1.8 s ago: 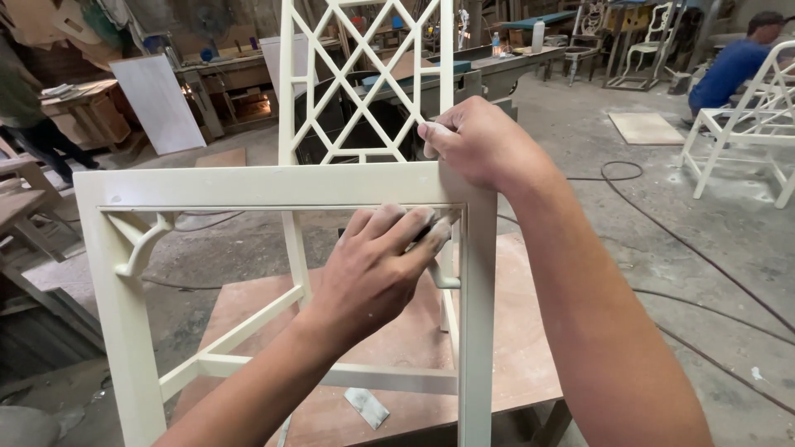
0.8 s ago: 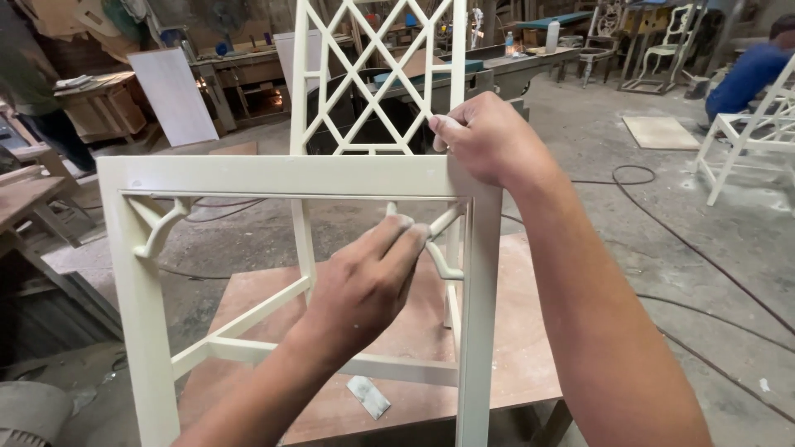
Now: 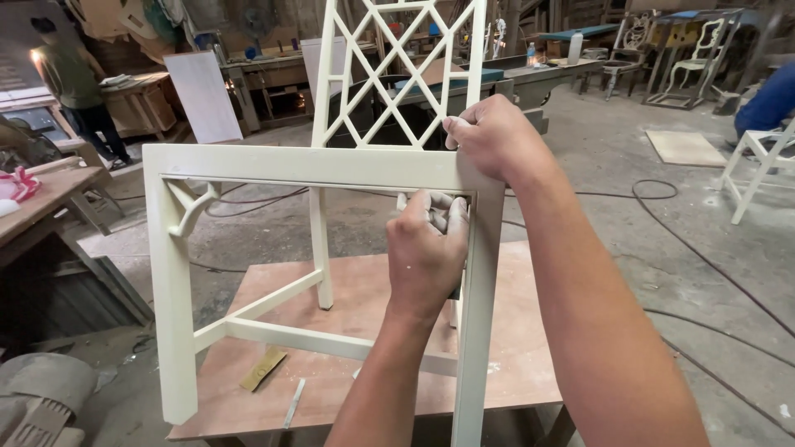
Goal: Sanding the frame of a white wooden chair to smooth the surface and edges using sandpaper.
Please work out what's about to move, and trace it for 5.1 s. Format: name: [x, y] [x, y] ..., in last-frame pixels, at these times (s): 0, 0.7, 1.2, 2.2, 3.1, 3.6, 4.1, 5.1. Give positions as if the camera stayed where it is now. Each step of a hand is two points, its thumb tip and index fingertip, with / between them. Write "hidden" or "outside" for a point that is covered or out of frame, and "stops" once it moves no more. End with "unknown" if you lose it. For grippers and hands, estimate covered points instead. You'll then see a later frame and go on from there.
white wooden lattice-back chair: [325, 168] [333, 150] [332, 143] [333, 145] [329, 150] [328, 151] [330, 151] [323, 154]
thin dark sanding strip: [455, 267] [465, 248] [459, 240] [471, 227] [442, 204] [382, 175] [394, 156] [406, 181]
left hand: [457, 205]/[452, 213] [459, 181]/[452, 196] [459, 174]/[454, 186] [460, 179]/[450, 191] [440, 209]/[431, 204] [448, 190]/[464, 187] [460, 182]/[440, 198] [440, 188]/[450, 184]
right hand: [455, 126]/[452, 148] [451, 108]/[456, 136] [453, 102]/[454, 129] [459, 110]/[463, 132] [454, 111]/[460, 138] [453, 110]/[459, 140] [454, 113]/[464, 141] [459, 113]/[464, 134]

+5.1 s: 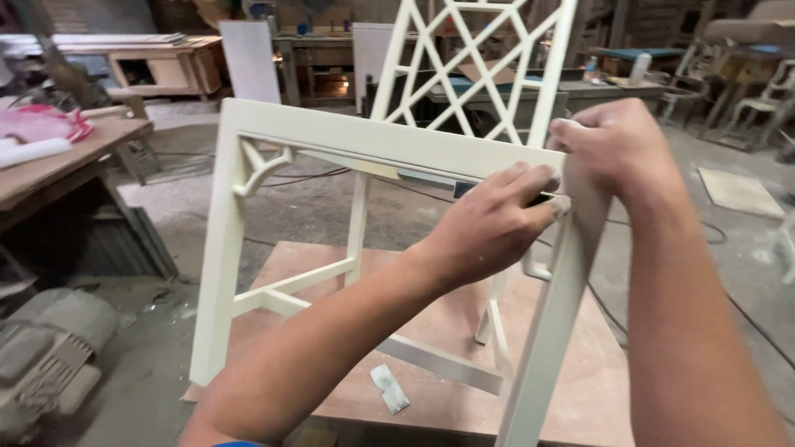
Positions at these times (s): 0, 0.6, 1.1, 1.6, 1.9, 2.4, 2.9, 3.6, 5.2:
white wooden lattice-back chair: [397, 148] [411, 150] [413, 147] [418, 140] [423, 140] [428, 138] [429, 135] [411, 146] hidden
thin dark sanding strip: [497, 194] [377, 156] [375, 157] [324, 143] [301, 139] [313, 140] [384, 152] [360, 151] [293, 360]
left hand: [536, 208]/[548, 205] [360, 192]/[380, 160] [353, 194]/[369, 160] [323, 188]/[335, 153] [303, 190]/[312, 147] [320, 191]/[328, 148] [362, 199]/[384, 160] [341, 183]/[371, 161] [294, 375]/[300, 364]
right hand: [559, 127]/[558, 150] [554, 129]/[556, 156] [558, 122]/[560, 147] [567, 121]/[564, 148] [570, 124]/[570, 153] [576, 121]/[575, 151] [583, 119]/[577, 159] [558, 126]/[561, 158] unknown

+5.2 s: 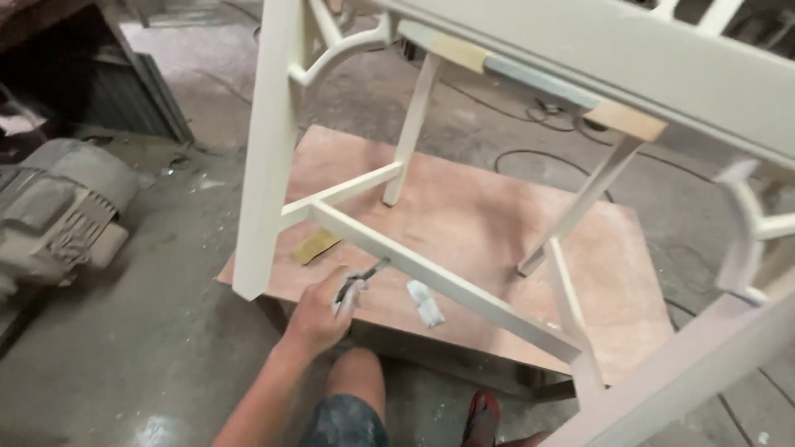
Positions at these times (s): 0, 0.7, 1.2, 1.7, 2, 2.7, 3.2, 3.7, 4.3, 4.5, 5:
white wooden lattice-back chair: hidden hidden [565, 29] [563, 41] [594, 23] [562, 57] [568, 46] [575, 13] outside outside outside
thin dark sanding strip: [360, 277] [338, 262] stops
folded grey sandpaper piece: [425, 303] [425, 303] [389, 300] [550, 133] outside outside outside outside outside outside outside
left hand: [357, 290]/[362, 279] [411, 310]/[420, 305] [410, 337]/[419, 326] [519, 132]/[492, 153] outside outside outside/[445, 6] outside outside outside outside

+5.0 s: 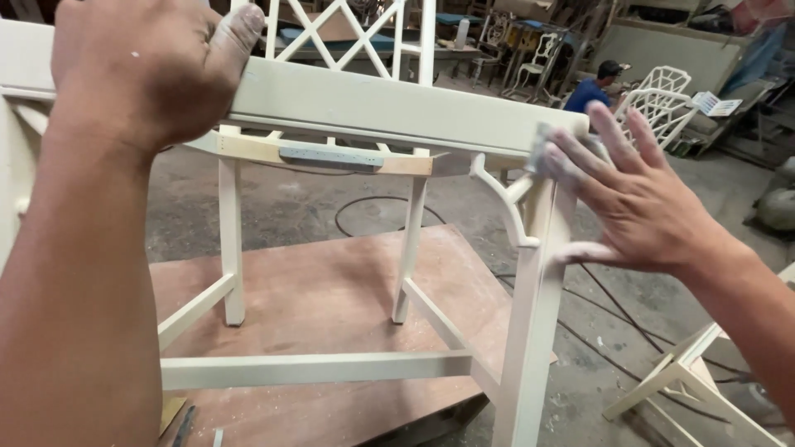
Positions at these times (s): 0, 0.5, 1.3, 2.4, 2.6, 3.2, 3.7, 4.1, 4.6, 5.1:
white wooden lattice-back chair: [311, 99] [320, 96] [322, 100] [284, 135] [279, 143] [346, 153] [344, 138] [346, 131] [358, 135] [346, 129]
folded grey sandpaper piece: [553, 151] [572, 153] [557, 156] [338, 156] [356, 169] [298, 157] [170, 166] [171, 157] [114, 143] [256, 127]
left hand: [254, 18]/[209, 75] [254, 14]/[201, 78] [256, 15]/[206, 74] outside outside [10, 141]/[77, 129] [1, 124]/[87, 107] [0, 106]/[89, 88] outside/[102, 100] [7, 94]/[93, 94]
right hand: [554, 267]/[536, 148] [572, 263]/[554, 151] [592, 192]/[553, 167] [399, 196]/[340, 174] [411, 202]/[360, 188] [349, 262]/[302, 168] [245, 321]/[165, 176] [242, 308]/[166, 161] [229, 292]/[136, 158] [344, 179]/[280, 158]

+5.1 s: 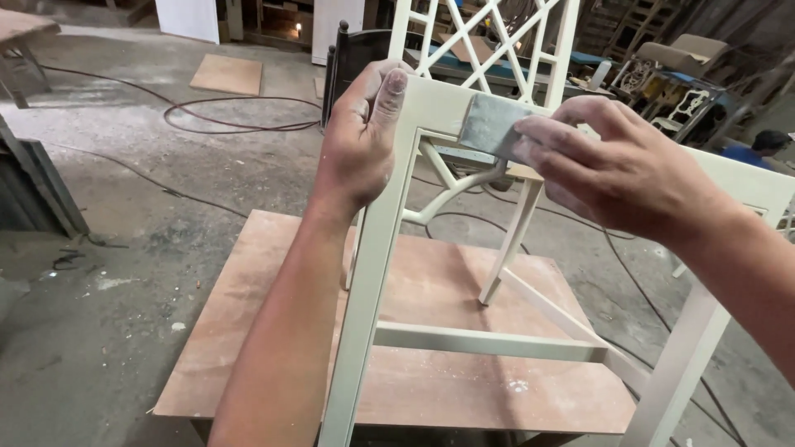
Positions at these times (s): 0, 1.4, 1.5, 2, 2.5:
white wooden lattice-back chair: [571, 143] [574, 135] [586, 141] [592, 140] [608, 135]
folded grey sandpaper piece: [494, 127] [517, 121] [448, 117] [434, 105] [446, 96]
left hand: [401, 75]/[420, 82] [402, 64]/[419, 73] [399, 66]/[417, 75] [400, 65]/[419, 79] [428, 62]/[428, 78]
right hand: [545, 184]/[514, 155] [523, 210]/[495, 134] [465, 200]/[437, 122] [466, 195]/[434, 123] [453, 184]/[442, 115]

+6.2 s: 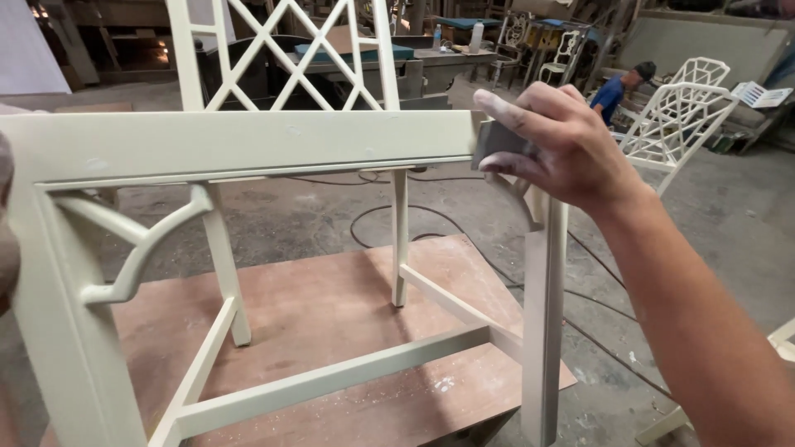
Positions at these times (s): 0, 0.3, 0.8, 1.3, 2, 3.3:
white wooden lattice-back chair: [311, 142] [329, 146] [315, 148] [276, 162] [252, 183] [231, 190]
folded grey sandpaper piece: [497, 144] [398, 151] [276, 165] [233, 165] [102, 184] [95, 189]
left hand: [8, 154]/[43, 151] outside/[32, 138] outside/[21, 143] outside/[27, 156] outside outside/[6, 139]
right hand: [482, 165]/[477, 100] [407, 182]/[392, 101] [274, 189]/[247, 99] [210, 195]/[206, 109] [123, 207]/[94, 169] [101, 181]/[122, 191]

